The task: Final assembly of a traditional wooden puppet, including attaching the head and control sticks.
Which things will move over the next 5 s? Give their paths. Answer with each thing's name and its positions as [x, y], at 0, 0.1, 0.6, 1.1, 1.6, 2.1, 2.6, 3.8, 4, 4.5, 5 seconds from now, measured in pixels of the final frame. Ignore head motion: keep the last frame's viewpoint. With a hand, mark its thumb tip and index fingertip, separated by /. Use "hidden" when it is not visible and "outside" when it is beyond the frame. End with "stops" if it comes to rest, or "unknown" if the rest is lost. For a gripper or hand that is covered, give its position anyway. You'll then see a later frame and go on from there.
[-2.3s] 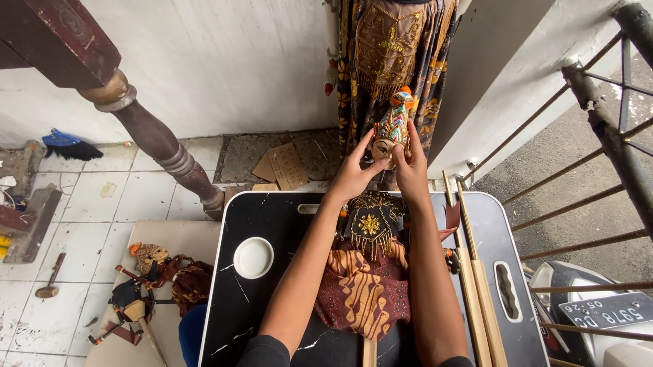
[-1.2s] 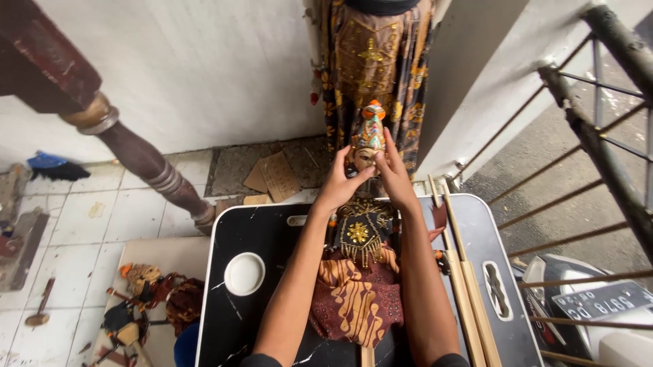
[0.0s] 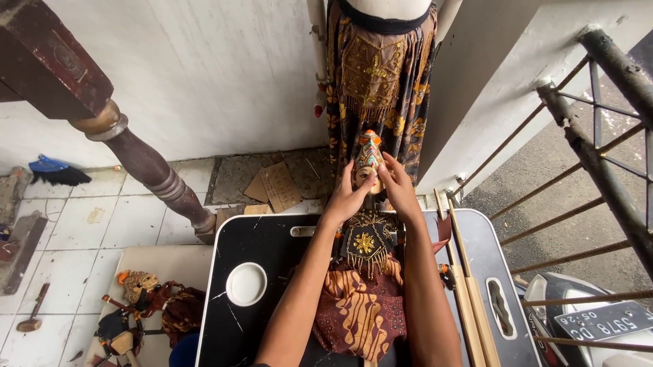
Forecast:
right hand: [378, 163]/[381, 152] [380, 163]/[382, 153] [382, 163]/[383, 155] [377, 165]/[374, 162] [378, 161]/[375, 157] [374, 168]/[371, 167] [379, 164]/[374, 170] [376, 165]/[376, 155] [377, 164]/[376, 159] [370, 158]/[370, 161] [373, 159]/[368, 162]

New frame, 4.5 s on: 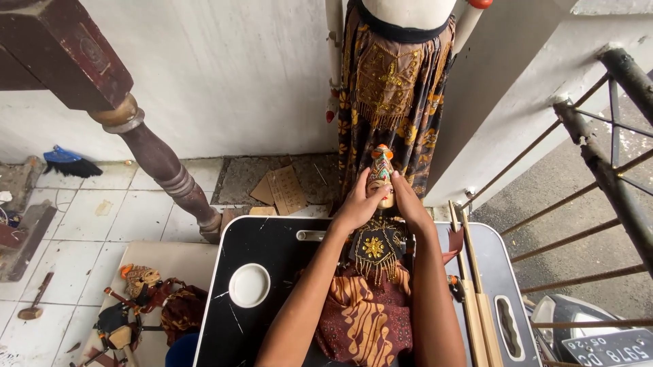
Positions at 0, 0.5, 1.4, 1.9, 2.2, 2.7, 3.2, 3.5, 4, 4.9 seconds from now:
wooden puppet with colorful crown, black-gold top and batik skirt: [373, 255] [374, 258] [363, 267] [357, 281] [359, 286] [356, 278] [356, 278] [354, 276] [345, 298] [338, 285]
left hand: [391, 186]/[369, 173] [395, 188]/[371, 171] [382, 190]/[361, 165] [378, 195]/[355, 166] [373, 198]/[349, 170] [361, 196]/[337, 166] [364, 192]/[334, 165] [374, 179]/[340, 150] [362, 186]/[334, 162] [356, 188]/[329, 152]
right hand: [385, 164]/[383, 167] [388, 165]/[382, 168] [386, 206]/[397, 200] [360, 294]/[390, 274] [343, 304]/[381, 273] [351, 327]/[382, 286] [355, 340]/[362, 318] [350, 323]/[349, 320] [328, 362]/[337, 342] [352, 336]/[341, 319]

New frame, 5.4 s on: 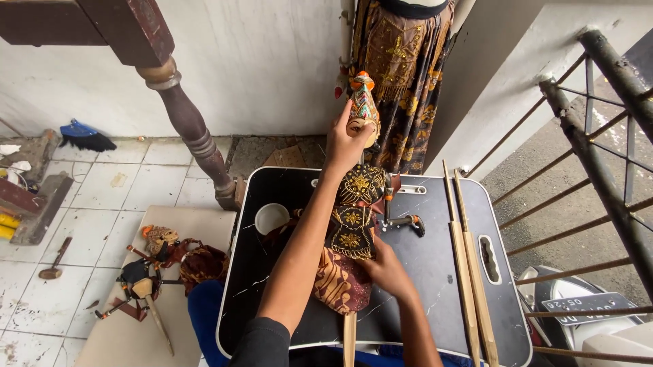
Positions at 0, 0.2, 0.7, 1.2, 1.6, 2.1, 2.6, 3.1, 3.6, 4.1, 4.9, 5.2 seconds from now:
wooden puppet with colorful crown, black-gold top and batik skirt: [352, 216] [353, 221] [357, 223] [271, 227] [160, 245] [48, 300] [87, 308] [127, 315] [144, 297] [158, 300] [166, 300] [166, 300]
left hand: [372, 129]/[351, 103] [371, 131]/[350, 103] [386, 133]/[360, 99] [264, 120]/[238, 80] [101, 129]/[53, 92] outside [12, 257]/outside [70, 278]/[47, 271] [101, 272]/[88, 266] [125, 273]/[116, 269] [45, 246]/[39, 242] [8, 225]/outside
right hand: [358, 262]/[352, 236] [384, 254]/[383, 217] [388, 132]/[384, 114] [262, 125]/[262, 92] [99, 137]/[104, 105] outside [9, 256]/[23, 229] [42, 284]/[73, 260] [93, 270]/[111, 258] [119, 276]/[121, 264] [59, 222]/[57, 224] [34, 201]/[22, 205]

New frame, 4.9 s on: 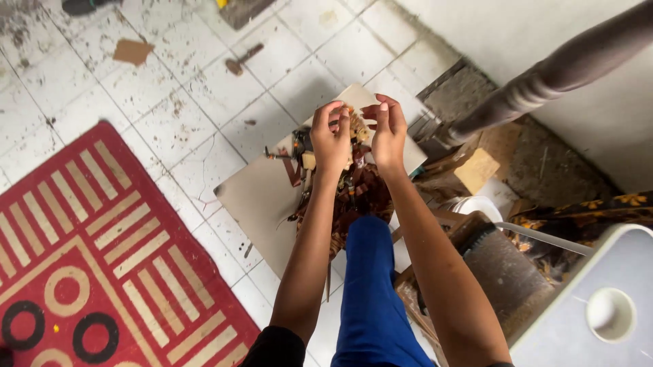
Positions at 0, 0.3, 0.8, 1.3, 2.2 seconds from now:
left hand: [345, 113]/[341, 103] [436, 121]/[427, 105] outside outside outside
right hand: [386, 103]/[374, 97] [503, 117]/[477, 107] outside outside outside

